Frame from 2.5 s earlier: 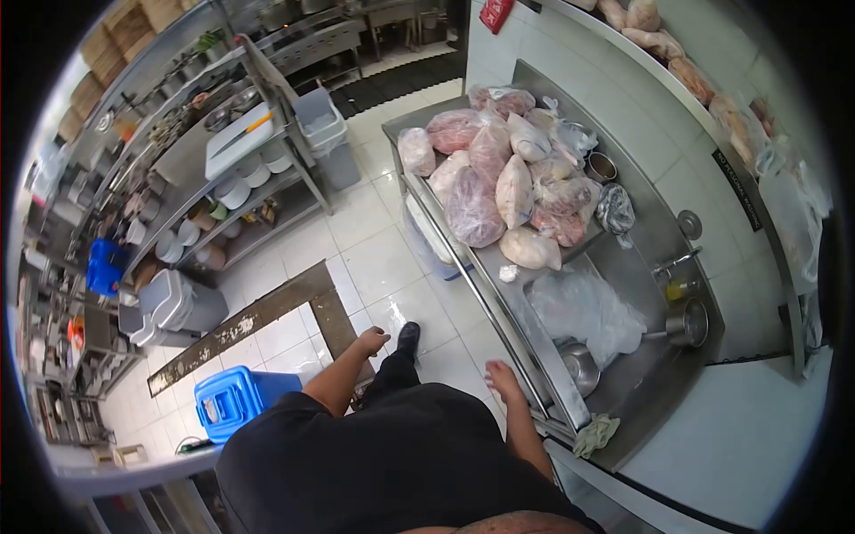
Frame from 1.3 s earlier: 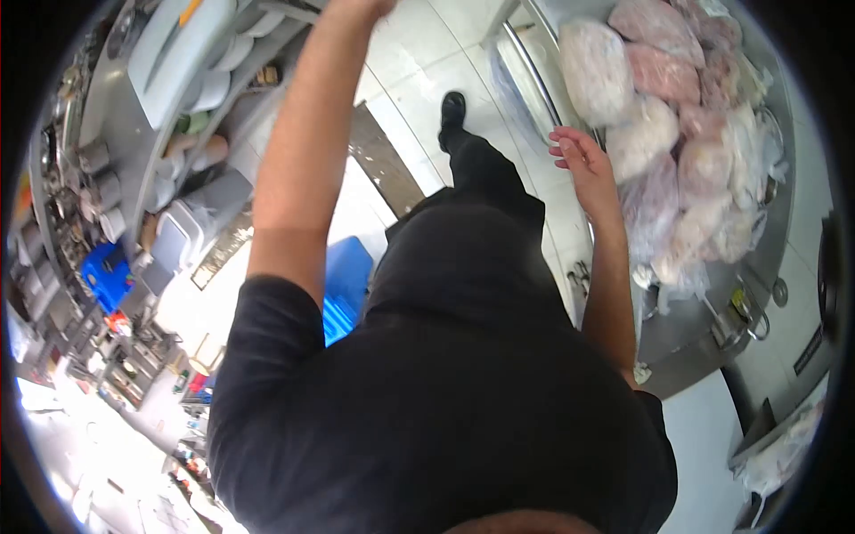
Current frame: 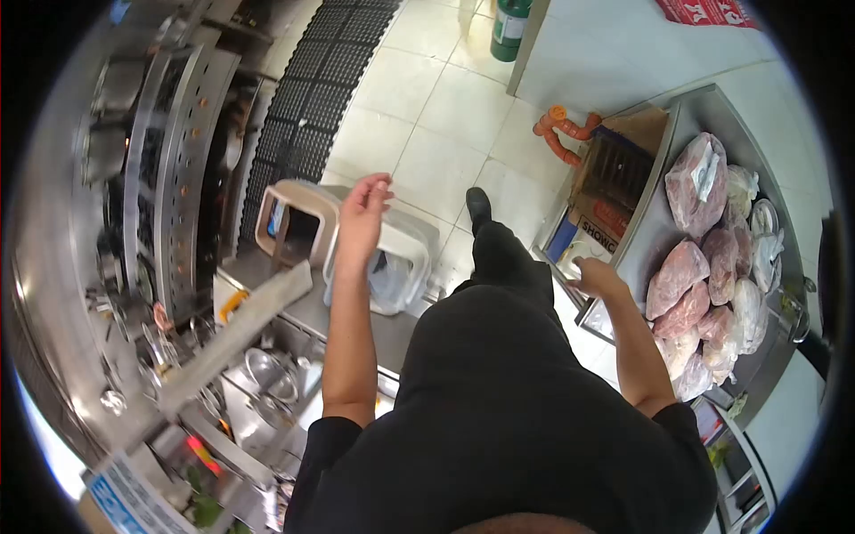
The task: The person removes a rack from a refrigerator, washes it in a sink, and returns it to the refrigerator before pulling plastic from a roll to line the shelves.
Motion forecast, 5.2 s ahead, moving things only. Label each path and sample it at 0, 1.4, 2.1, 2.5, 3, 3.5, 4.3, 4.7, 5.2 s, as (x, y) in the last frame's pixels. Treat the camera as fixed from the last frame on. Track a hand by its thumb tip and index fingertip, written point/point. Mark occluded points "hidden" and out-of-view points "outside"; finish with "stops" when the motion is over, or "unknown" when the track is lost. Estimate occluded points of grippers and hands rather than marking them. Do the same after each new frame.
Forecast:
left hand: (382, 185)/(388, 177) (304, 11)/(306, 16) outside outside outside unknown
right hand: (570, 285)/(576, 266) (452, 1)/(459, 10) outside outside outside unknown

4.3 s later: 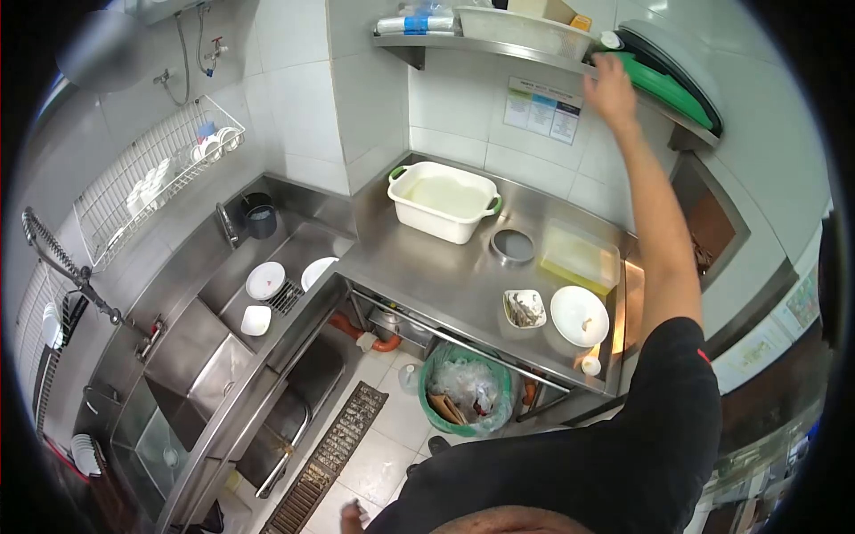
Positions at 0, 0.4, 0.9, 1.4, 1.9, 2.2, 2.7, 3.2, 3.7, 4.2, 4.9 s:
roll of plastic bags: (611, 40) (611, 40) (611, 40) (611, 40) (611, 40) (611, 40) (616, 42) (589, 21) outside (540, 419) (658, 507)
left hand: (358, 495)/(363, 499) (331, 455)/(330, 458) (368, 459)/(367, 463) (365, 436)/(360, 440) (431, 241)/(425, 221) (604, 79)/(597, 51) (619, 48)/(615, 31) outside outside (519, 377)/(533, 359) (659, 503)/(657, 504)
right hand: (589, 76)/(596, 55) (603, 33)/(606, 27) (607, 38)/(607, 23) (608, 45)/(608, 31) (669, 64)/(686, 51) (693, 53)/(699, 47) (681, 65)/(695, 56) (677, 65)/(694, 57) (690, 77)/(703, 74) (555, 401)/(517, 408) (667, 513)/(670, 499)

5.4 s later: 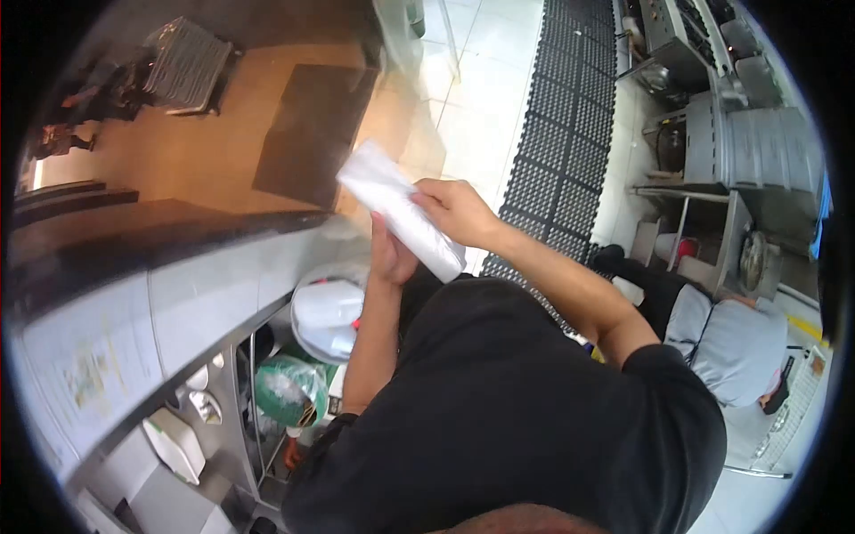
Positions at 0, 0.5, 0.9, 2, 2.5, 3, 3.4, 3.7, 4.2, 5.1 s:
roll of plastic bags: (401, 214) (544, 17) outside outside outside hidden hidden hidden hidden hidden
left hand: (369, 211)/(404, 189) outside/(554, 12) outside outside unknown
right hand: (417, 199)/(418, 201) (572, 9)/(573, 17) outside unknown

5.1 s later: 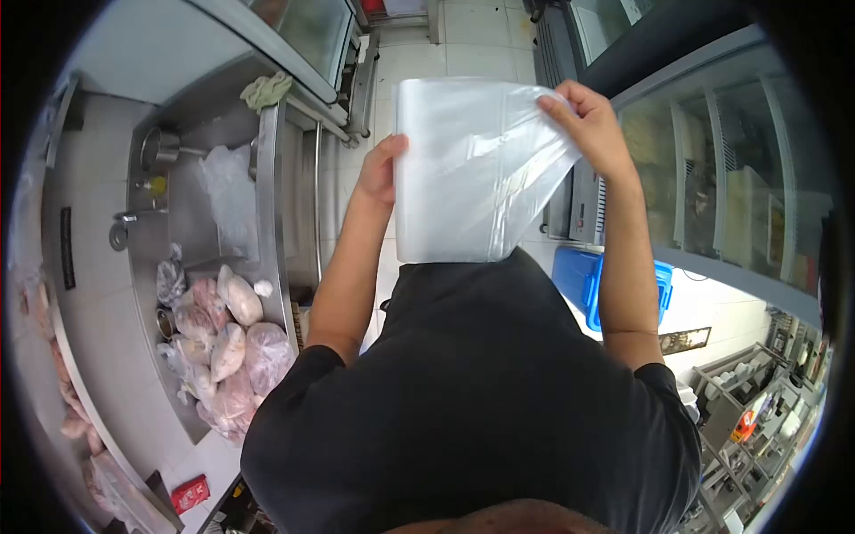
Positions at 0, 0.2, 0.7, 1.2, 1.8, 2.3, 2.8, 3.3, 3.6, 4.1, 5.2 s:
roll of plastic bags: (421, 171) (449, 93) outside outside hidden hidden hidden hidden hidden hidden outside
left hand: (397, 137)/(436, 132) (454, 50)/(479, 52) outside outside unknown
right hand: (540, 100)/(550, 114) (589, 43)/(598, 61) outside outside unknown

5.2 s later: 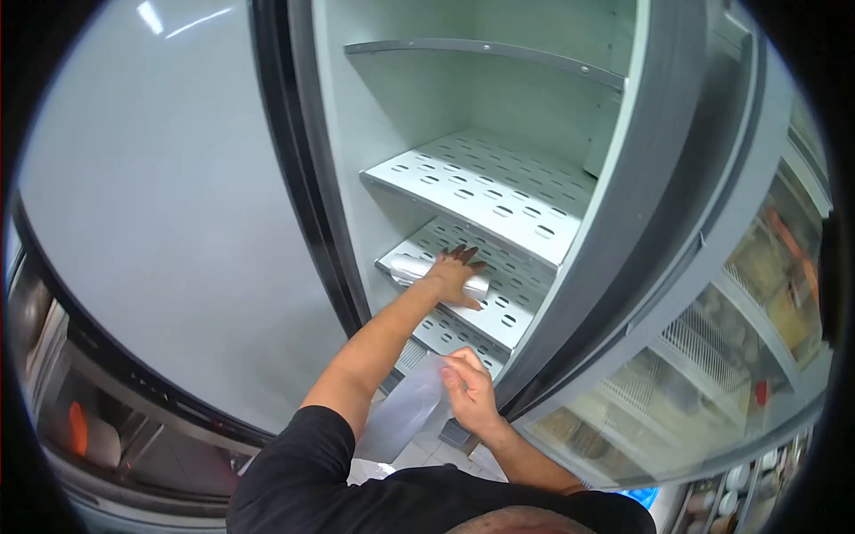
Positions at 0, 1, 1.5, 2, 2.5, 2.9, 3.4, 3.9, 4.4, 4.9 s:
translucent plastic bag: (401, 414) (301, 455) (281, 528) outside outside (312, 525) outside outside (262, 533) outside
left hand: (476, 306)/(481, 266) (310, 464)/(304, 452) (248, 528)/(256, 514) outside (247, 511)/(215, 489) outside (120, 533)/(126, 521) unknown
right hand: (442, 371)/(437, 361) (334, 468)/(334, 435) (305, 505)/(297, 486) outside/(297, 511) outside/(278, 521) (302, 477)/(271, 457) (451, 285)/(396, 285) unknown

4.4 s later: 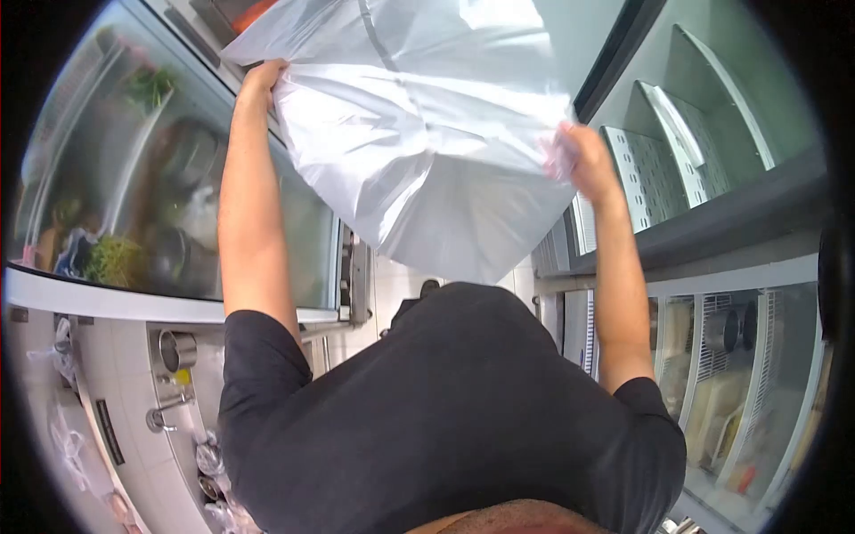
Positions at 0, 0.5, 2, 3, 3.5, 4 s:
translucent plastic bag: (421, 133) (436, 202) (464, 355) (370, 176) hidden hidden
left hand: (289, 59)/(293, 69) (339, 198)/(361, 193) (402, 392)/(404, 398) (169, 170)/(163, 159) unknown
right hand: (562, 127)/(542, 139) (490, 132)/(485, 142) (526, 315)/(527, 319) (565, 5)/(550, 2) unknown

